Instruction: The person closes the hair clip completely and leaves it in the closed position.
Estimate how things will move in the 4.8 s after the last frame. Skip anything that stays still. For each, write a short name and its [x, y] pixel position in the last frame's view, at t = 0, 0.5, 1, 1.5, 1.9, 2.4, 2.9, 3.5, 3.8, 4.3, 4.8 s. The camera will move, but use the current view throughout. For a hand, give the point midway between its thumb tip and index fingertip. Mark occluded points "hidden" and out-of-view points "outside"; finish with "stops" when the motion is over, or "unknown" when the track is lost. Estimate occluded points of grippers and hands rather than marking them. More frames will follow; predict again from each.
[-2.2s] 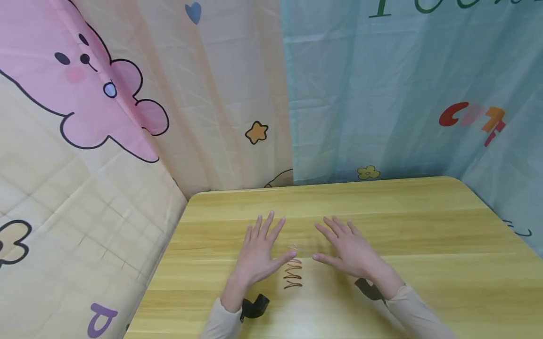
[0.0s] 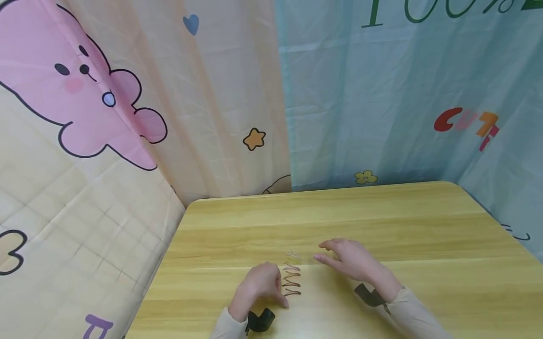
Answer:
red snap hair clip: [292, 293] [292, 293] [292, 293] [292, 293] [292, 293] [292, 293] [292, 293] [293, 292] [294, 293] [299, 284] [302, 274]
left hand: [280, 304] [281, 303] [281, 304] [282, 303] [282, 302] [282, 302] [282, 302] [283, 301] [283, 301] [289, 292] [294, 285]
right hand: [315, 253] [316, 254] [316, 254] [315, 255] [314, 256] [314, 258] [314, 258] [314, 258] [314, 259] [312, 263] [308, 281]

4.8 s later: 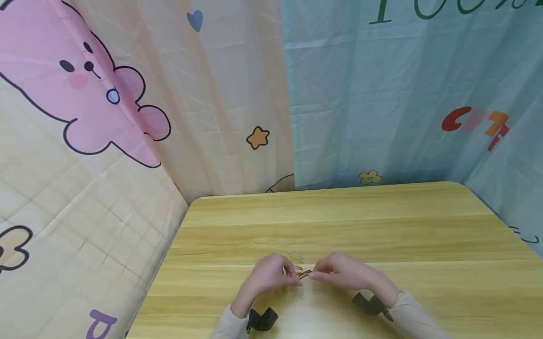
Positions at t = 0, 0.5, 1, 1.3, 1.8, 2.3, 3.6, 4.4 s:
red snap hair clip: [305, 274] [306, 276] [306, 274] [307, 268] [307, 258] [306, 257] [305, 260] [306, 264]
left hand: [296, 285] [298, 286] [298, 285] [298, 278] [298, 262] [300, 258] [300, 263] [298, 266]
right hand: [311, 281] [309, 282] [308, 279] [310, 272] [309, 265] [310, 263] [310, 266] [310, 269]

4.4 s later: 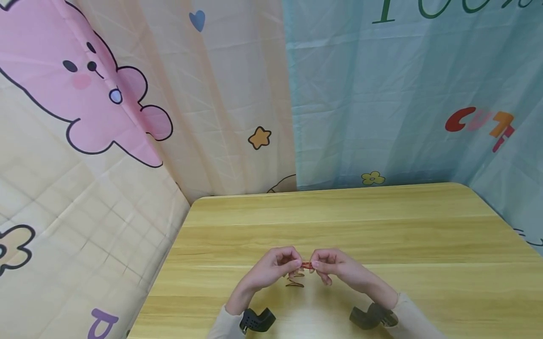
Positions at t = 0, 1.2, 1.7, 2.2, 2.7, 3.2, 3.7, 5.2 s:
red snap hair clip: [307, 266] [307, 268] [308, 269] [310, 275] [312, 279] [315, 285] stops
left hand: [300, 267] [299, 269] [300, 271] [301, 277] [297, 277] [290, 277] [290, 277] [288, 285]
right hand: [311, 270] [310, 270] [311, 270] [313, 275] [317, 281] [320, 285] stops

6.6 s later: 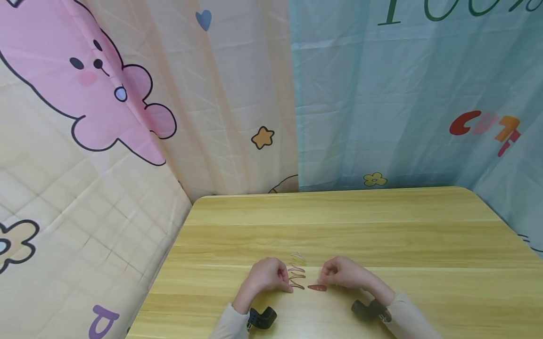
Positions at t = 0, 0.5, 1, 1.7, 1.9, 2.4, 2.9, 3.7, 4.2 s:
red snap hair clip: [296, 285] [298, 285] [301, 282] [306, 277] [306, 275] [307, 271] stops
left hand: [288, 290] [288, 290] [292, 290] [297, 286] [298, 284] [299, 277] [301, 271] [300, 273] [300, 275]
right hand: [320, 284] [320, 285] [318, 280] [310, 286] [310, 284] [310, 278] stops

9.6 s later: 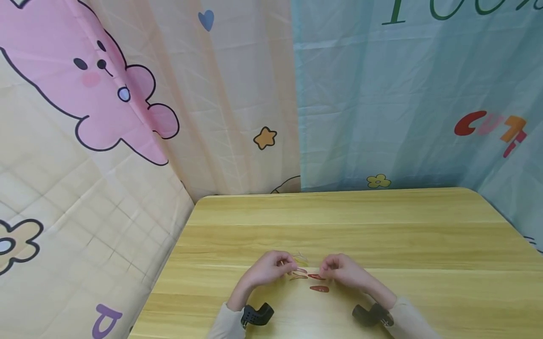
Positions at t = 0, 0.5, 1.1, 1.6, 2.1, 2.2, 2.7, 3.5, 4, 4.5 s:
left hand: [295, 270] [296, 272] [298, 274] [296, 273] [291, 281] [290, 282] [291, 286] [292, 287] unknown

